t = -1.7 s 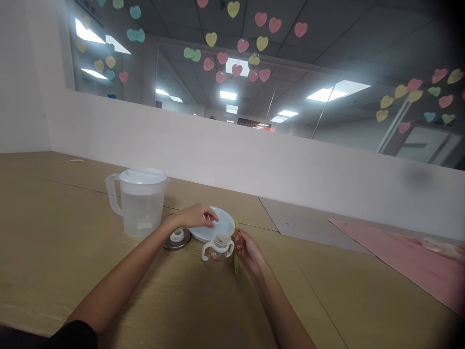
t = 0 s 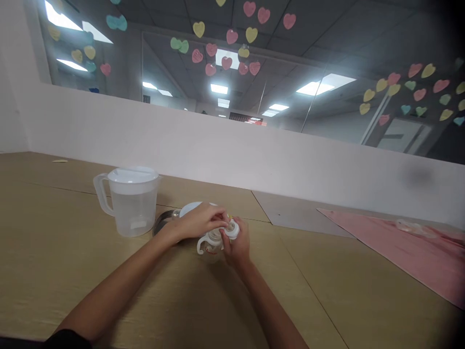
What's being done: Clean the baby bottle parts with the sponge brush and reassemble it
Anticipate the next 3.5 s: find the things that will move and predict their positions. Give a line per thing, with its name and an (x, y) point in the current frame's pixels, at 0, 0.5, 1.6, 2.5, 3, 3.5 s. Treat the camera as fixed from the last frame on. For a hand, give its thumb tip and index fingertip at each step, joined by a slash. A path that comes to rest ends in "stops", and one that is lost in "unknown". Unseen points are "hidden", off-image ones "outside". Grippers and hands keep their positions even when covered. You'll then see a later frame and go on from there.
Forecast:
white bottle collar ring: (231, 231) (226, 229) (208, 237) (207, 233) stops
clear silicone nipple: (231, 224) (229, 221) (209, 232) (208, 228) stops
baby bottle with white handles: (213, 244) (213, 242) (201, 247) (204, 243) stops
left hand: (230, 225)/(226, 227) (210, 234)/(212, 218) (206, 246)/(204, 227) (207, 247)/(204, 223) (206, 248)/(206, 225) (205, 243)/(203, 223)
right hand: (224, 231)/(233, 218) (222, 227)/(230, 219) (210, 245)/(210, 241) (214, 235)/(220, 220) (211, 234)/(217, 219) (205, 230)/(214, 221)

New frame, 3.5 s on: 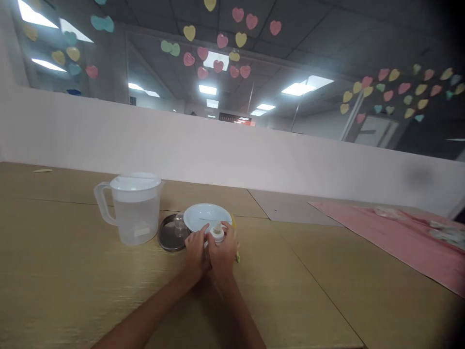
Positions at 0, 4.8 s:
clear dome bottle cap: (179, 225) (212, 211)
left hand: (213, 245)/(209, 226) (216, 217)/(217, 196)
right hand: (213, 233)/(221, 223) (240, 206)/(239, 195)

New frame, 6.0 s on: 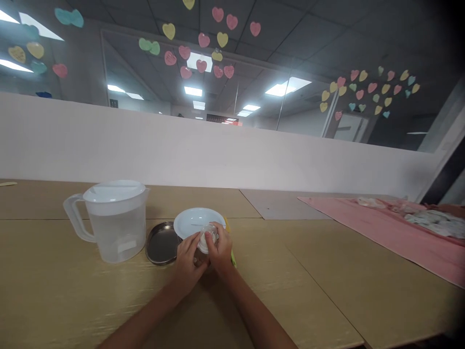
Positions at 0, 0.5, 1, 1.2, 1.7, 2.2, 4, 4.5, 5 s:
clear dome bottle cap: (211, 234) (211, 233) (210, 233) (210, 234) (211, 232) (232, 215) (196, 222) stops
right hand: (207, 231)/(208, 224) (209, 228)/(209, 224) (209, 233)/(210, 225) (208, 233)/(209, 226) (204, 232)/(210, 224) (226, 217)/(237, 206) unknown

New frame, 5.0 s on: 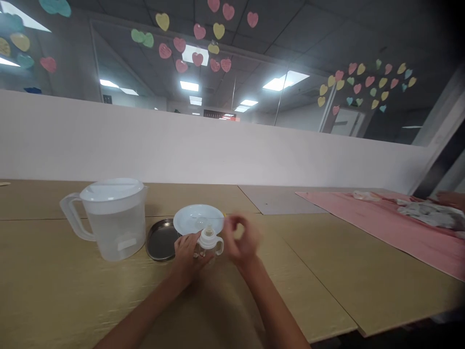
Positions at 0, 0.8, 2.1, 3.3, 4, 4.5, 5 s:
white bottle collar ring: (208, 237) (206, 235) (235, 209) (219, 220) (200, 212) (185, 226) (184, 229)
clear silicone nipple: (209, 230) (207, 229) (243, 211) (223, 219) (201, 208) (187, 219) (186, 224)
left hand: (211, 252)/(204, 234) (210, 251)/(203, 230) (211, 251)/(202, 228) (212, 251)/(204, 229) (189, 233)/(184, 217) stops
right hand: (223, 226)/(223, 224) (201, 242)/(206, 217) (227, 212)/(234, 201) (214, 226)/(215, 215) (194, 221)/(200, 206) (182, 221)/(181, 219) (186, 220)/(184, 226)

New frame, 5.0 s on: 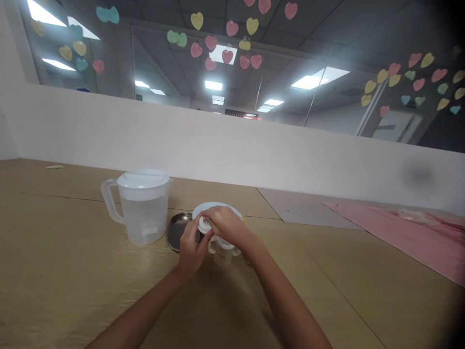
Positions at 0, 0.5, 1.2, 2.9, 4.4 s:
translucent lidded pitcher: (145, 207) (145, 207) (145, 207) (147, 207) (166, 187)
left hand: (210, 229)/(204, 213) (210, 234)/(205, 215) (210, 230)/(205, 213) (124, 198)/(123, 205) (145, 171)/(142, 175)
right hand: (207, 217)/(204, 223) (211, 217)/(205, 223) (211, 211)/(208, 217) (248, 226)/(244, 228) (247, 228)/(243, 231)

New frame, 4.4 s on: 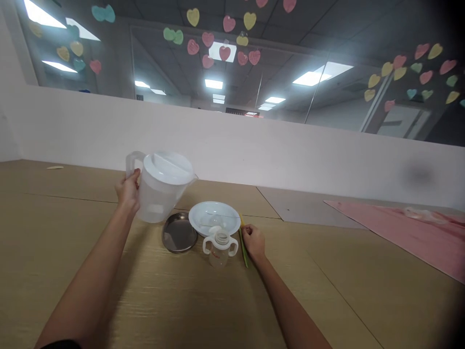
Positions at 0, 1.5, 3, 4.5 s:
clear silicone nipple: hidden hidden (214, 203) (221, 196)
yellow sponge brush with green handle: (243, 244) (251, 234) (245, 218) (246, 218)
translucent lidded pitcher: (161, 186) (146, 202) stops
left hand: (140, 171)/(137, 175) (139, 171)/(134, 160) (218, 207)/(218, 189) (221, 198)/(218, 196)
right hand: (245, 227)/(242, 230) (249, 235)/(247, 238) (244, 225)/(242, 218) (245, 228)/(242, 223)

